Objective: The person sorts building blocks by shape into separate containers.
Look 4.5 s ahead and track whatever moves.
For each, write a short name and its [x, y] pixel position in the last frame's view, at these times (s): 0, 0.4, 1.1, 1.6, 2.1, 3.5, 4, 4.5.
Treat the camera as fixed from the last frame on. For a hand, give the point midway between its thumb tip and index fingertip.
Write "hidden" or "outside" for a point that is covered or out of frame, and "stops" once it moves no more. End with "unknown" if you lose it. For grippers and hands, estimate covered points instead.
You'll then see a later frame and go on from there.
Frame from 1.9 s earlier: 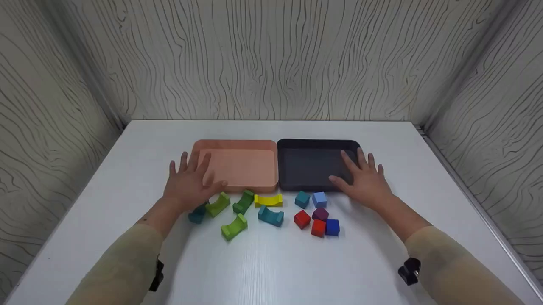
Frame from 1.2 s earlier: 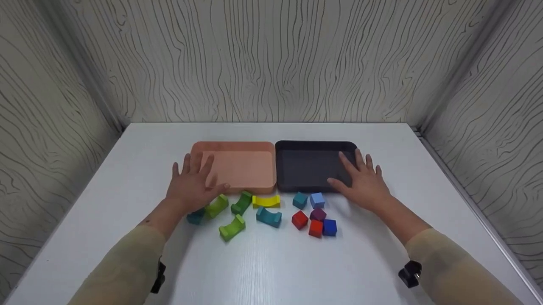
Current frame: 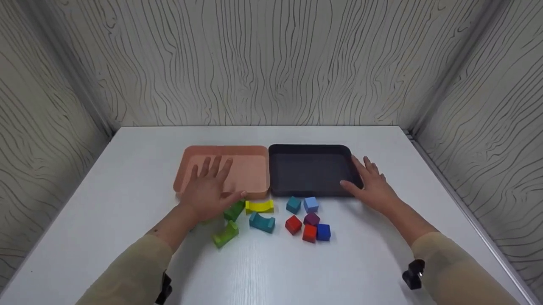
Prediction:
left hand: [245, 183] [273, 187] [309, 211] [315, 227] [309, 230] stops

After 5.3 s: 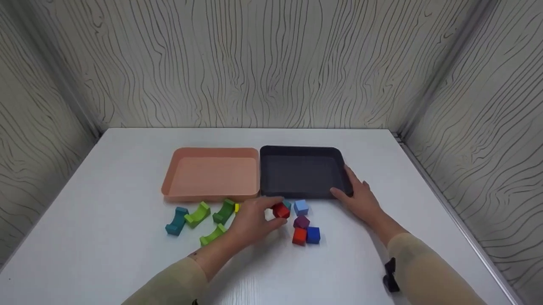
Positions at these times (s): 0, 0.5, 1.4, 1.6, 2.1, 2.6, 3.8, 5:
red cube block: [281, 211] [278, 190] [286, 157] [290, 150] [301, 151] [300, 157] [308, 163] [309, 165]
left hand: [293, 217] [290, 196] [296, 161] [300, 155] [310, 155] [309, 160] [316, 167] [310, 162]

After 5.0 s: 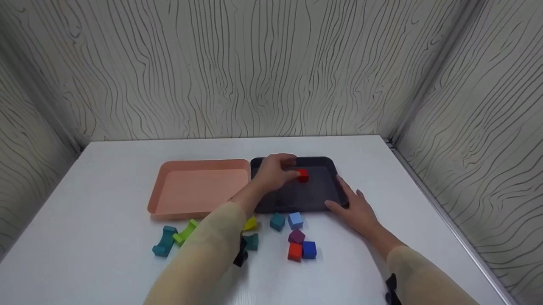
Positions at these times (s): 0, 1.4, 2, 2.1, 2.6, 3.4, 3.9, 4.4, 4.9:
left hand: [303, 173] [303, 244] [307, 253] [307, 254] [307, 255] [306, 258] stops

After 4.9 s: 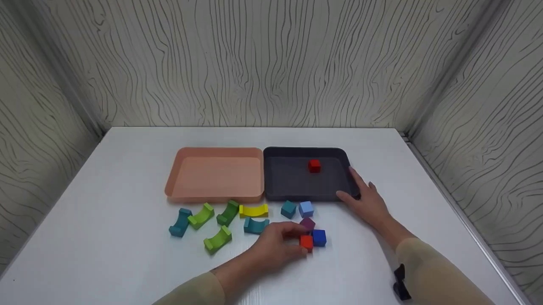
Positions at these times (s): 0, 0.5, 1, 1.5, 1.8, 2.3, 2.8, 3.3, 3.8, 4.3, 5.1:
orange-red cube block: [306, 243] [306, 244] [306, 243] [309, 230] [311, 201] [305, 151] [307, 136] [302, 141] [303, 150] [304, 156] [302, 162]
left hand: [316, 248] [316, 248] [316, 246] [319, 234] [318, 205] [312, 156] [314, 141] [309, 145] [309, 154] [309, 159] [306, 165]

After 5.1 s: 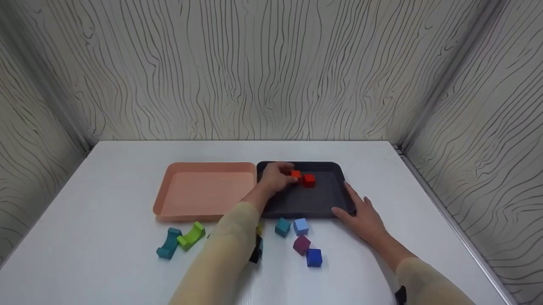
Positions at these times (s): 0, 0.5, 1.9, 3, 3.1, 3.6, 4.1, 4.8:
left hand: [301, 180] [301, 181] [312, 187] [321, 260] stops

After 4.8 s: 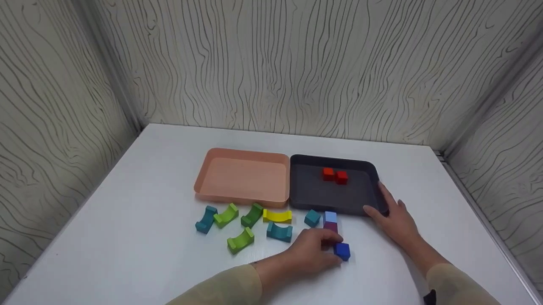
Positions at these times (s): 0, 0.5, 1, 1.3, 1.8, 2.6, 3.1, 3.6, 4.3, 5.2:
dark blue cube block: [342, 252] [341, 253] [350, 253] [352, 240] [355, 200] [357, 174] [353, 176] [352, 184] [354, 190] [354, 193]
left hand: [350, 258] [349, 260] [357, 259] [359, 246] [361, 207] [363, 181] [358, 183] [358, 190] [359, 196] [359, 199]

